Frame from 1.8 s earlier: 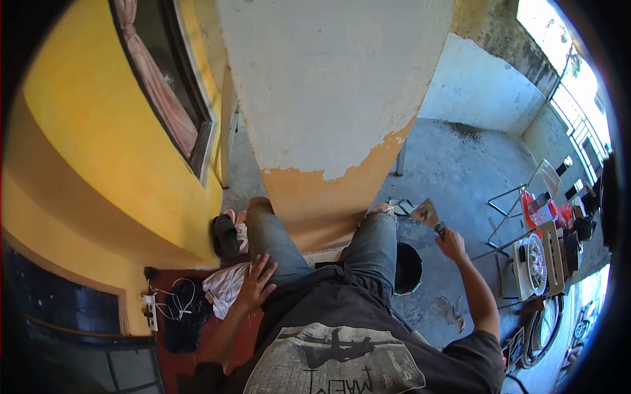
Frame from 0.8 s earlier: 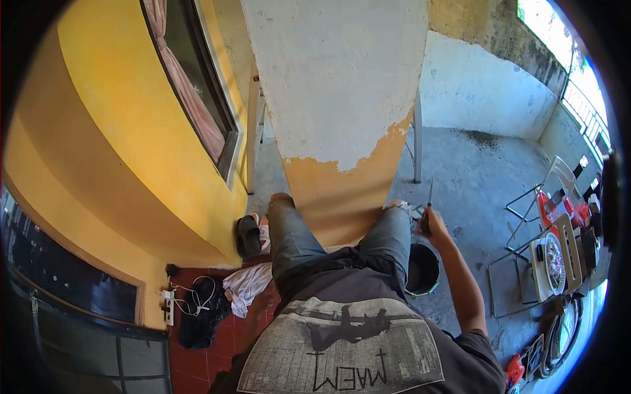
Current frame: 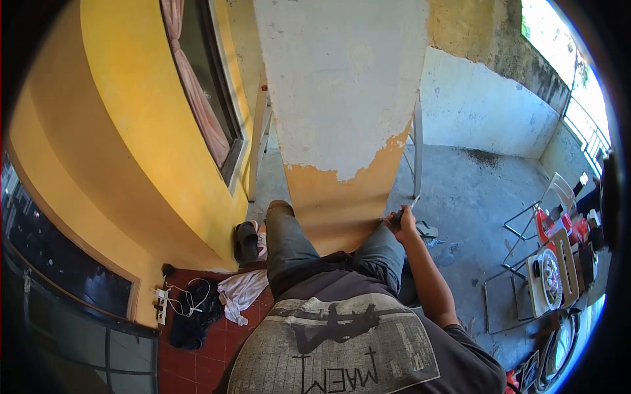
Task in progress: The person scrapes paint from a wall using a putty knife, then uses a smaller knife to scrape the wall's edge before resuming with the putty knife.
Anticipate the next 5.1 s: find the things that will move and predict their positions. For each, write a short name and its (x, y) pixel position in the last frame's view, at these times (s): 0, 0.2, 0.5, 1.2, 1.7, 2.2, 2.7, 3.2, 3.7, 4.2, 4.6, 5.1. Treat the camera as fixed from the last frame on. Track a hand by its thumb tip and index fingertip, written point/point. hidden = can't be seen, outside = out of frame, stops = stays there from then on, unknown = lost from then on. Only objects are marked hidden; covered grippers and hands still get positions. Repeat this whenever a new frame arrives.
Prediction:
putty knife with green and black handle: (409, 208) (388, 222) (400, 218) (411, 207) (361, 230) (359, 236) (349, 217) (358, 192) (379, 177) (388, 181) (391, 180) (392, 177)
left hand: (270, 304)/(271, 305) (274, 296)/(274, 296) (278, 283)/(278, 282) (275, 285)/(274, 283) (256, 267)/(259, 264) (368, 391)/(378, 378) (362, 308)/(365, 307) (337, 204)/(342, 207) (385, 165)/(384, 174) (389, 168)/(385, 174) (393, 168)/(387, 172) (393, 163)/(390, 168)
right hand: (402, 205)/(397, 209) (390, 216)/(385, 220) (393, 211)/(387, 217) (404, 205)/(397, 211) (357, 235)/(353, 242) (358, 239)/(355, 247) (350, 237)/(351, 234) (361, 205)/(357, 207) (381, 197)/(384, 191) (387, 203)/(402, 191) (389, 202)/(398, 189) (390, 200)/(398, 186)

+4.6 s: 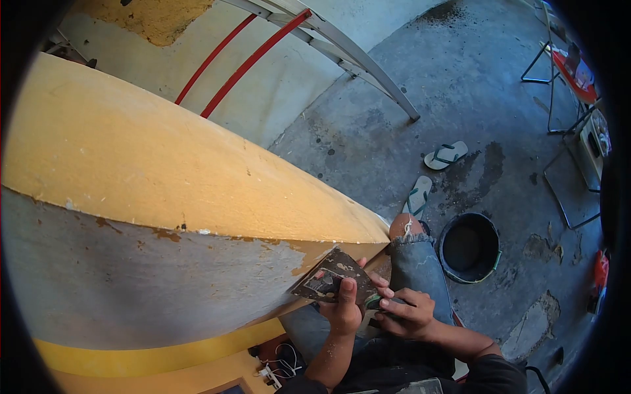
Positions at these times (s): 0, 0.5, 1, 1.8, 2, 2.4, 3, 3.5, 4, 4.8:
putty knife with green and black handle: (359, 287) (356, 288) (356, 292) (351, 295) (348, 296) (346, 299) (391, 279) (432, 227) (432, 229) hidden
left hand: (346, 280)/(348, 259) (339, 283)/(346, 260) (343, 282)/(347, 260) (331, 281)/(339, 262) (330, 284)/(336, 264) (327, 287)/(335, 267) (399, 327)/(381, 282) outside outside unknown
right hand: (376, 314)/(379, 303) (375, 317)/(375, 304) (375, 320)/(377, 306) (374, 320)/(373, 307) (370, 321)/(369, 308) (368, 325)/(366, 312) (396, 308)/(413, 286) (432, 247)/(427, 252) (436, 236)/(428, 242) unknown

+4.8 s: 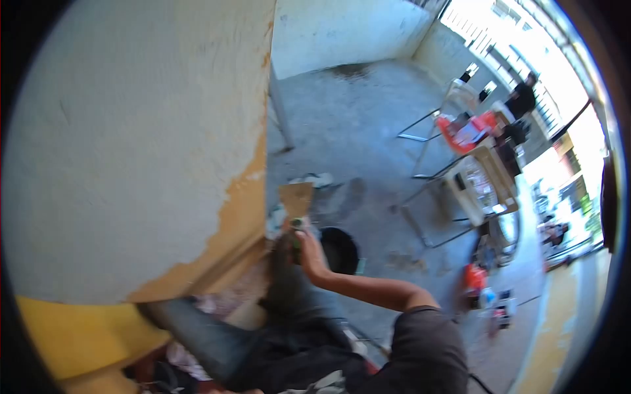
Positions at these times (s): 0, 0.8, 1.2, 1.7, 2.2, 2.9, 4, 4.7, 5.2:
putty knife with green and black handle: hidden (253, 223) (261, 218) (262, 220) (259, 221) (257, 226) (250, 224) (246, 232) (244, 235)

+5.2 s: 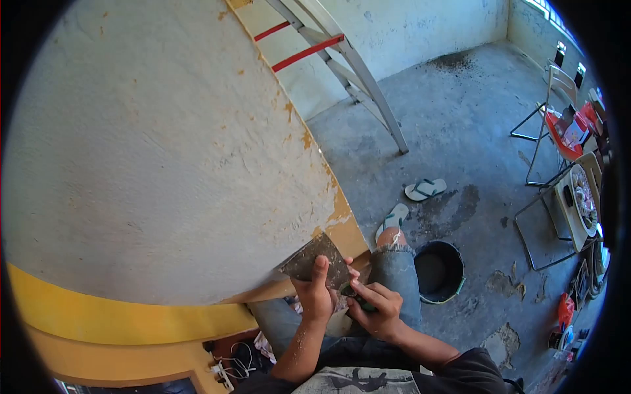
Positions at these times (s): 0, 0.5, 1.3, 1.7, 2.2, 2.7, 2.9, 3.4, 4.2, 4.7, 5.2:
putty knife with green and black handle: (335, 274) (331, 274) (329, 278) (325, 276) (325, 281) (319, 282) (319, 280) (320, 280) (321, 282) (322, 274) (321, 275)
left hand: (318, 254)/(324, 246) (317, 256)/(323, 248) (316, 261)/(323, 255) (312, 258)/(317, 251) (310, 259)/(316, 253) (302, 264)/(309, 257) (302, 263)/(310, 258) (305, 264)/(310, 258) (303, 265)/(311, 258) (305, 255)/(312, 249) (302, 255)/(312, 249)
right hand: (351, 300)/(352, 281) (346, 301)/(348, 283) (344, 304)/(345, 285) (341, 304)/(342, 285) (341, 306)/(343, 287) (336, 306)/(337, 288) (335, 308)/(337, 290) (335, 306)/(336, 289) (338, 307)/(339, 290) stops

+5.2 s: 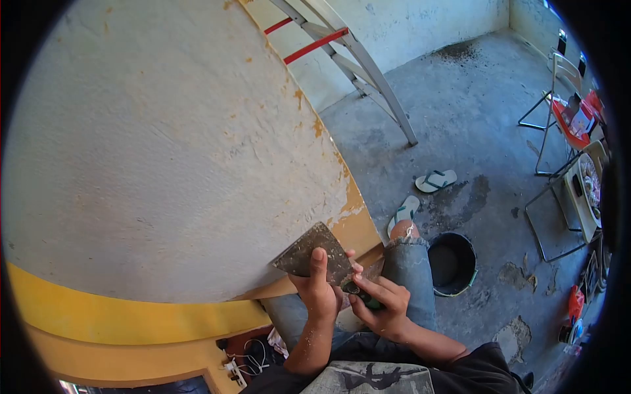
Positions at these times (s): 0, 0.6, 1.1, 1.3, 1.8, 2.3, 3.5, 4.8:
left hand: (316, 248)/(326, 243) (313, 251)/(322, 245) (324, 250)/(330, 245) (326, 248)/(334, 244) (329, 249)/(333, 244) (328, 251)/(335, 245) (328, 249)/(334, 245) (325, 243)/(333, 239)

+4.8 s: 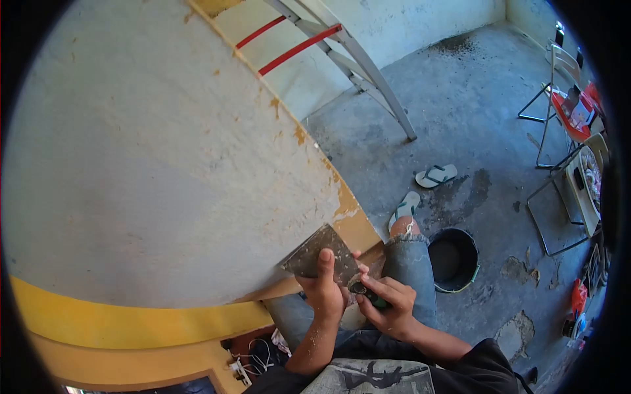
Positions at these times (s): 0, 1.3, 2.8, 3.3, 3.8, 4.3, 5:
left hand: (320, 246)/(329, 241) (329, 240)/(335, 233) (333, 242)/(341, 238) (327, 241)/(337, 238) (311, 242)/(327, 237) (312, 236)/(327, 232) (304, 238)/(319, 233)

